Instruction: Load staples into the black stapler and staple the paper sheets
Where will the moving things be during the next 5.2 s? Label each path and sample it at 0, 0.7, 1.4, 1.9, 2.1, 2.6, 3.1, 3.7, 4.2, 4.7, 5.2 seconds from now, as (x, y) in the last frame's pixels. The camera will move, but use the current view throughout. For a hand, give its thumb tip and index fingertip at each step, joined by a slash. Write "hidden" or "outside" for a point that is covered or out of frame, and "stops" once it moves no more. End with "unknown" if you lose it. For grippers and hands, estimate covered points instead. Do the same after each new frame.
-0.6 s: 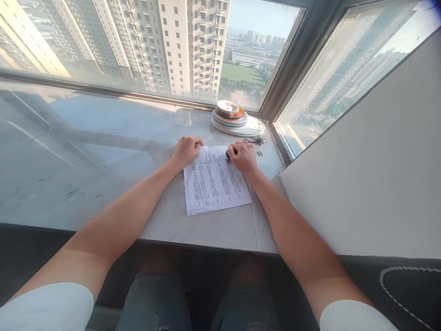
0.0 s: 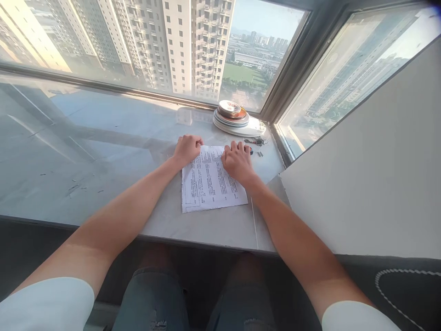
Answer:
black stapler: (238, 152) (238, 145) (266, 130) (219, 164) (239, 171) (205, 162) stops
printed paper sheets: (212, 178) (213, 182) (211, 186) (215, 188) (230, 192) (231, 187) (212, 182) (175, 177) (218, 180) (170, 174) (197, 179)
left hand: (197, 146)/(204, 147) (202, 150)/(207, 151) (203, 150)/(207, 150) (200, 143)/(203, 143) (199, 143)/(202, 142) (190, 132)/(195, 135) (146, 116)/(145, 131) (77, 114)/(107, 127) (98, 112)/(119, 128) (83, 113)/(107, 126) (146, 111)/(147, 126)
right hand: (224, 151)/(225, 155) (234, 146)/(236, 140) (255, 133)/(261, 119) (217, 166)/(219, 163) (233, 171)/(238, 168) (242, 158)/(245, 154) (227, 154)/(228, 148) (181, 144)/(181, 139) (228, 151)/(238, 143) (170, 139)/(174, 131) (209, 147)/(213, 141)

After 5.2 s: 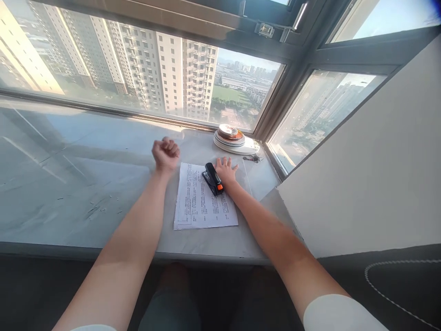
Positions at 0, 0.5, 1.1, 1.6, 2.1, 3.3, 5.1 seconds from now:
black stapler: (213, 178) (213, 178) (218, 182) (218, 185) stops
printed paper sheets: (205, 195) (205, 200) stops
left hand: (163, 138)/(162, 150) (202, 164)/(201, 169) (204, 165)/(207, 169) (204, 163)/(202, 168) (198, 157)/(190, 160) unknown
right hand: (214, 165)/(216, 160) (223, 168)/(215, 169) (223, 177)/(218, 177) (226, 170)/(238, 178) (227, 177)/(242, 176) unknown

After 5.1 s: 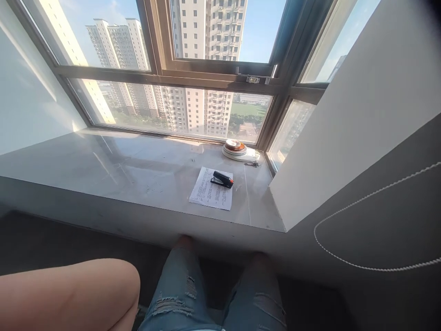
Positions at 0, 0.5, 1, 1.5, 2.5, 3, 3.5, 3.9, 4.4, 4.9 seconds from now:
printed paper sheets: (212, 188) (212, 188) (215, 190) (214, 192) (212, 191) (212, 191) (215, 198) stops

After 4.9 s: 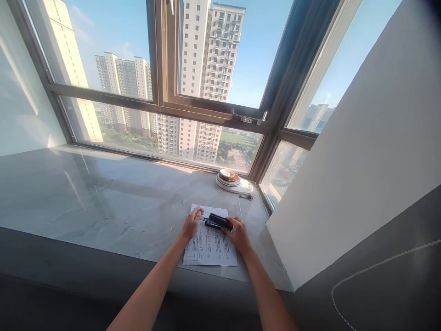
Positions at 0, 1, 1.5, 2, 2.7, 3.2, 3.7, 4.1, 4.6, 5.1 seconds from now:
black stapler: (219, 222) (214, 220) (219, 220) (216, 218) (218, 221) (218, 221) (216, 224) (230, 211) (229, 213) (223, 219)
left hand: (201, 210)/(204, 211) (204, 213)/(202, 209) (210, 217)/(210, 216) (216, 226)/(215, 225) (187, 208)/(191, 209) (191, 210)/(196, 210) (193, 213)/(202, 210) (194, 211)/(200, 210) (196, 210)/(198, 207) (205, 217)/(206, 217)
right hand: (224, 226)/(223, 218) (221, 228)/(214, 225) (220, 223)/(224, 218) (224, 225)/(219, 224) (241, 210)/(241, 213) (241, 209)/(240, 212) (220, 230)/(218, 220) (231, 217)/(233, 211) (230, 217)/(232, 211) (224, 225)/(225, 217)

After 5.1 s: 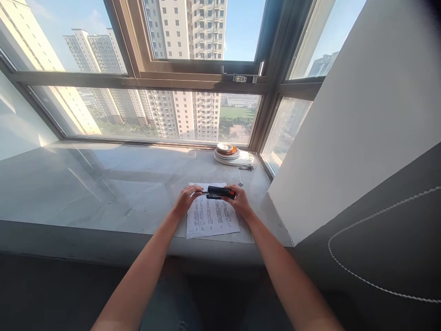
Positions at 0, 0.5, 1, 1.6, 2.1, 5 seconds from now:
black stapler: (220, 192) (220, 193) (220, 193) (217, 196) (226, 191) (241, 208)
printed paper sheets: (212, 211) (212, 211) (212, 211) (212, 211) (212, 211) (203, 213)
left hand: (202, 192)/(203, 192) (204, 194)/(205, 193) (205, 195)/(207, 192) (206, 196)/(206, 192) (191, 184)/(189, 189) (192, 188)/(193, 187)
right hand: (221, 197)/(222, 190) (221, 198)/(221, 190) (222, 197)/(223, 189) (220, 201)/(219, 192) (226, 193)/(228, 188) (236, 198)/(238, 204)

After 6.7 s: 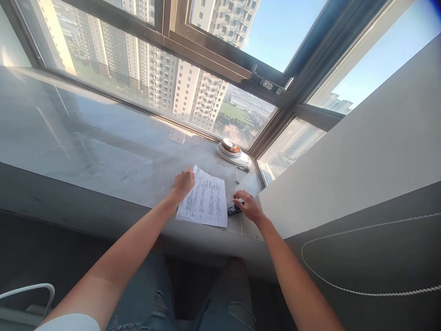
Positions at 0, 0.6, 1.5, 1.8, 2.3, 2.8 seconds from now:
black stapler: (236, 208) (243, 205) (249, 194) (212, 175) stops
printed paper sheets: (205, 198) (204, 200) (226, 208) (225, 210) (193, 196) (179, 194)
small strip of staples: (237, 182) (237, 182) (237, 182) (237, 182) (213, 172) (189, 162)
left hand: (193, 174)/(192, 173) (193, 172)/(193, 175) (181, 168)/(184, 172) (157, 163)/(161, 165) (156, 172)/(158, 171) (153, 169)/(155, 171)
right hand: (233, 199)/(234, 202) (241, 210)/(239, 201) (234, 192)/(235, 188) (241, 187)/(240, 182) (203, 173)/(205, 167) (191, 172)/(195, 163)

